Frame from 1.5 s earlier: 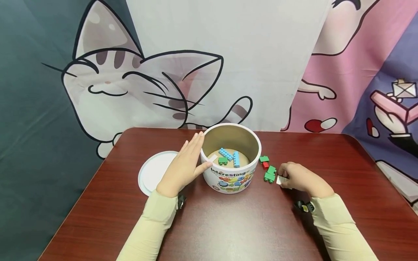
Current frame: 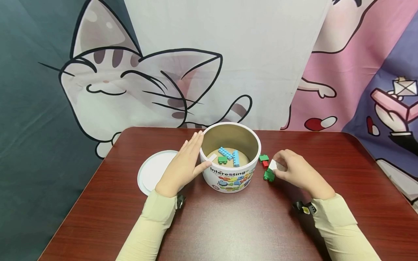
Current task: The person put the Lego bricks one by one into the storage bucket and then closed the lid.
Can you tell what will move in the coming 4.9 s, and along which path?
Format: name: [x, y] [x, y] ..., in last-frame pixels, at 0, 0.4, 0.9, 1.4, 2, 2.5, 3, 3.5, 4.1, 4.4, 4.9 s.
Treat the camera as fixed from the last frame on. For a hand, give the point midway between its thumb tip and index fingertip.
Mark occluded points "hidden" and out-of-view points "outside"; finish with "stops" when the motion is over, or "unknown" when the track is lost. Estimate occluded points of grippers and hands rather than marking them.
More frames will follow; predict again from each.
white toy brick: [273, 166] [272, 158] [271, 148] [254, 141] [230, 140] hidden hidden hidden hidden hidden hidden
right hand: [275, 167] [272, 159] [271, 148] [253, 142] [229, 140] [225, 140] [238, 136] [261, 142] [265, 166] [268, 175] [270, 180]

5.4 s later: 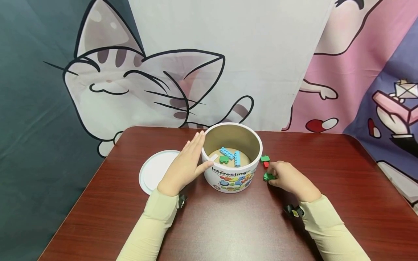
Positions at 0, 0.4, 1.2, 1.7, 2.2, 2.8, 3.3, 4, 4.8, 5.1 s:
green stepped toy brick: [268, 177] [267, 177] [265, 178] [265, 168] [264, 163] [268, 153] [266, 146] [247, 136] [227, 151] [227, 151]
right hand: [269, 181] [268, 180] [265, 181] [266, 170] [266, 166] [271, 155] [268, 148] [249, 138] [235, 138] [239, 136]

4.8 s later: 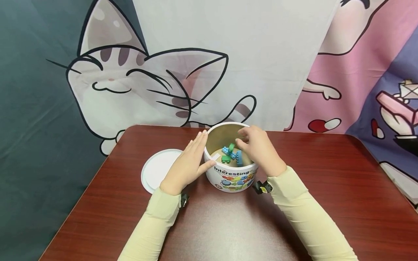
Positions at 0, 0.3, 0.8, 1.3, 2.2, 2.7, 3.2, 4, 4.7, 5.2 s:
green toy brick: [274, 172] [274, 172] [274, 172] [274, 172] [275, 169] [275, 169] [273, 169] [276, 150] [272, 134] [250, 135]
right hand: [237, 138] [242, 136] [263, 136] [271, 150] [275, 174] [278, 174] [274, 172] [276, 153] [270, 135] [249, 136]

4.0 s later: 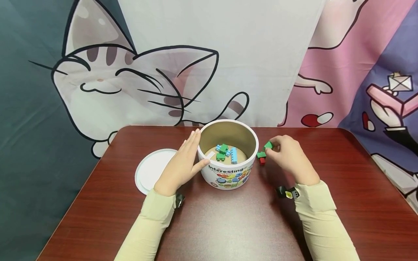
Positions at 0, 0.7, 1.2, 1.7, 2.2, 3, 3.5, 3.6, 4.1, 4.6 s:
green toy brick: [268, 146] [262, 131] [240, 133] [231, 136] hidden hidden hidden hidden hidden hidden
right hand: [270, 149] [263, 132] [242, 133] [230, 138] [220, 136] [262, 127] [269, 146] [268, 151] [264, 162] [264, 165]

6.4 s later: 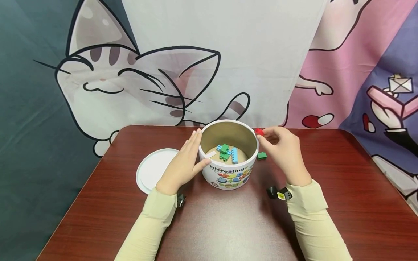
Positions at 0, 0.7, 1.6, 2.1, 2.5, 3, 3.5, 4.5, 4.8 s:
small red toy brick: [259, 132] [235, 137] [216, 159] stops
right hand: [260, 136] [235, 140] [230, 132] [260, 128] [263, 139] [262, 157] [264, 160] [263, 156] [266, 150]

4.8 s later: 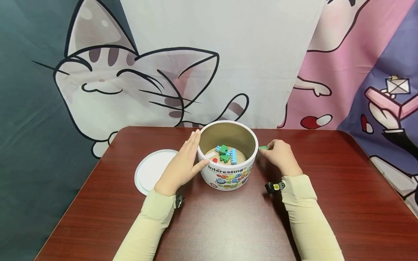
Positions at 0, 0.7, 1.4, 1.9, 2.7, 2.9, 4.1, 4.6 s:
green square toy brick: [263, 148] [265, 135] [255, 129] [239, 133] hidden hidden hidden hidden
right hand: [265, 150] [266, 137] [256, 131] [241, 135] [242, 136] [253, 131] [256, 149] [255, 151]

